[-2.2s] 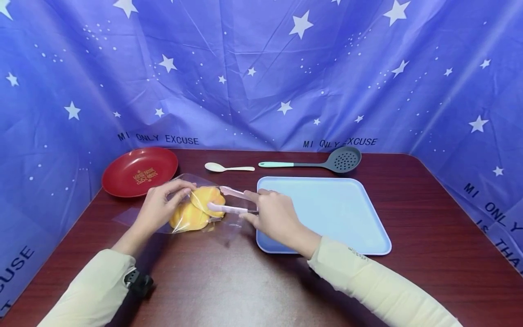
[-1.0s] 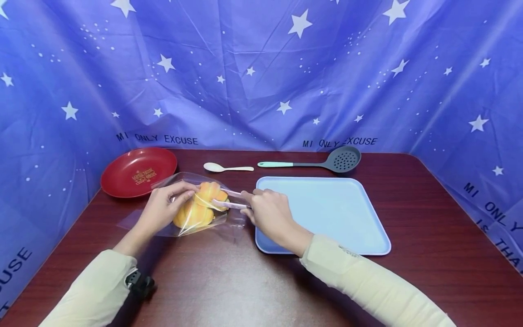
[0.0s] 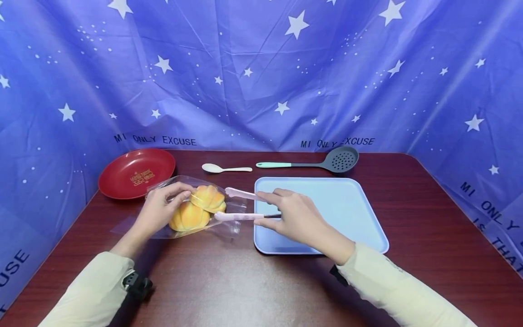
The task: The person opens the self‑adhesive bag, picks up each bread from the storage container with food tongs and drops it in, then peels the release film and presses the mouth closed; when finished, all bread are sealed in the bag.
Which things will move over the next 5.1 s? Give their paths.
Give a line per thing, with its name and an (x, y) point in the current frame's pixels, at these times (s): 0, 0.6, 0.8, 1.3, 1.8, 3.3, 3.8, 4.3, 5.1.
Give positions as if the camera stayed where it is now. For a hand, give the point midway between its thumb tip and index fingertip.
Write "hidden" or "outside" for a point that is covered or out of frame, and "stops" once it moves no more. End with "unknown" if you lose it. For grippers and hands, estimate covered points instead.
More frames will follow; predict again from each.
pink-tipped food tongs: (258, 206) (331, 184) (354, 183) (396, 194) (401, 203) (398, 209) (401, 214) stops
right hand: (258, 209) (334, 188) (356, 189) (400, 197) (409, 206) (405, 202) (364, 189) (318, 187) (251, 207)

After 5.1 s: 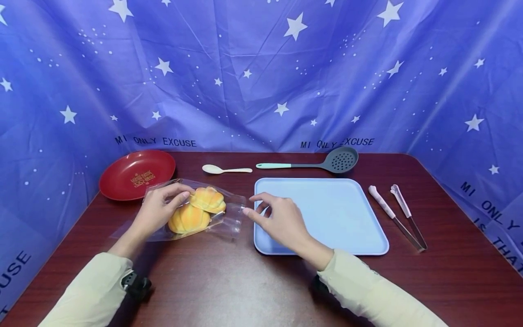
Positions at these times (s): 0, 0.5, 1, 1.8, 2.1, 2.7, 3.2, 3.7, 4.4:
clear self-adhesive plastic bag: (186, 212) (186, 211) (186, 211) (189, 212) (189, 214) (189, 220) (193, 222) stops
yellow croissant-shaped bread: (189, 220) (189, 220) (189, 220) (190, 221) (191, 223) (196, 224) (200, 227) (204, 226) (206, 228)
left hand: (193, 194) (193, 194) (194, 194) (195, 196) (195, 197) (202, 193) (216, 178) (230, 181) (235, 192)
right hand: (250, 208) (228, 222) (224, 225) (220, 225) (221, 222) (226, 226) (232, 232) (234, 236) (237, 234)

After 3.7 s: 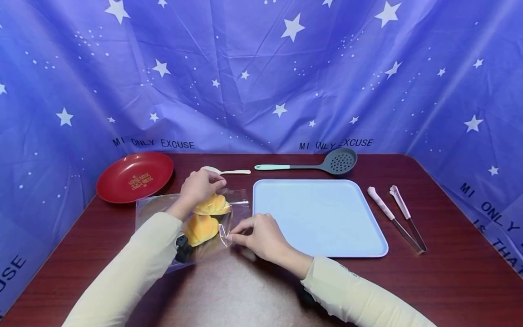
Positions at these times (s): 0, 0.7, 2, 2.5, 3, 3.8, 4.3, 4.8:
clear self-adhesive plastic bag: (190, 225) (190, 226) (203, 215) (211, 197) (207, 179) (207, 169) (210, 175) (206, 177)
yellow croissant-shaped bread: (212, 205) (212, 208) (198, 189) (198, 175) (191, 163) (198, 167) (201, 177) (197, 177)
yellow croissant-shaped bread: (201, 229) (203, 230) (219, 208) (223, 187) (220, 177) (227, 174) (226, 183) (221, 186)
left hand: (228, 183) (233, 193) (192, 161) (181, 147) (162, 133) (161, 132) (169, 144) (167, 142)
right hand: (231, 238) (234, 237) (244, 193) (249, 169) (250, 150) (249, 136) (249, 144) (244, 149)

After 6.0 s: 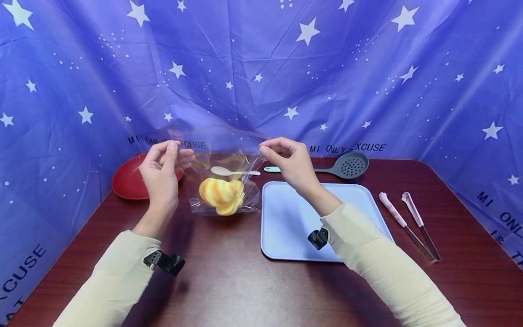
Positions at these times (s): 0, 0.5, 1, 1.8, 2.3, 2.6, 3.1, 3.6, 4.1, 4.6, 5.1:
clear self-adhesive plastic bag: (222, 174) (223, 173) (223, 175) (225, 183) (226, 184) (226, 185) (226, 185) (228, 188) (228, 187) (228, 186) (226, 181)
yellow croissant-shaped bread: (220, 192) (220, 192) (222, 195) (225, 199) (225, 200) (226, 200) (226, 201) (229, 201) (228, 201) (228, 201) (223, 197)
yellow croissant-shaped bread: (229, 207) (229, 208) (229, 211) (232, 215) (232, 216) (233, 217) (234, 217) (235, 218) (235, 218) (235, 217) (230, 214)
left hand: (179, 142) (181, 144) (192, 141) (206, 143) (210, 144) (211, 144) (209, 145) (215, 147) (217, 146) (220, 146) (199, 142)
right hand: (264, 149) (265, 143) (244, 131) (208, 138) (211, 139) (211, 140) (209, 142) (215, 142) (219, 140) (225, 135) (258, 117)

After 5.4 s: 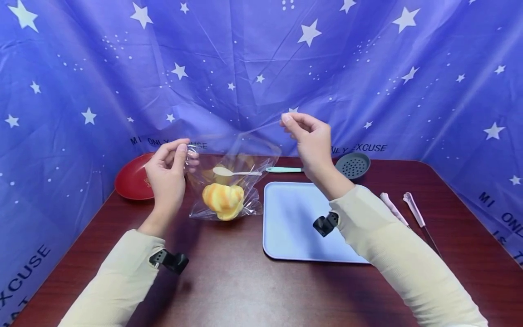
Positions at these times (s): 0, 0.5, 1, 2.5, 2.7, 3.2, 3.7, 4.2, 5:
thin clear release film strip: (260, 127) (294, 131) (327, 140) (273, 259) (272, 259) (268, 255) stops
left hand: (190, 141) (185, 141) (181, 143) stops
right hand: (286, 115) (335, 120) (386, 127) (247, 230) (244, 231) (250, 230) (254, 208) (271, 153) (264, 148)

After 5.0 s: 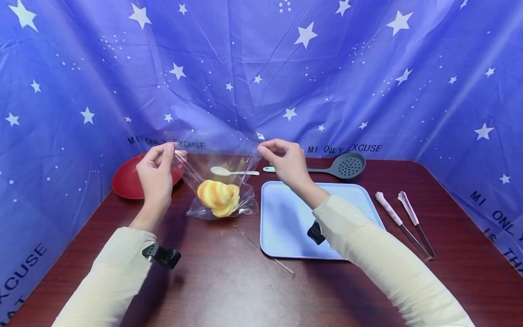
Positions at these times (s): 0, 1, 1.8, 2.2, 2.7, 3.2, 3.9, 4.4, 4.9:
yellow croissant-shaped bread: (217, 193) (222, 194) (222, 195) (223, 192) stops
right hand: (261, 148) (268, 151) (265, 149) (269, 145) (273, 149) (274, 148) stops

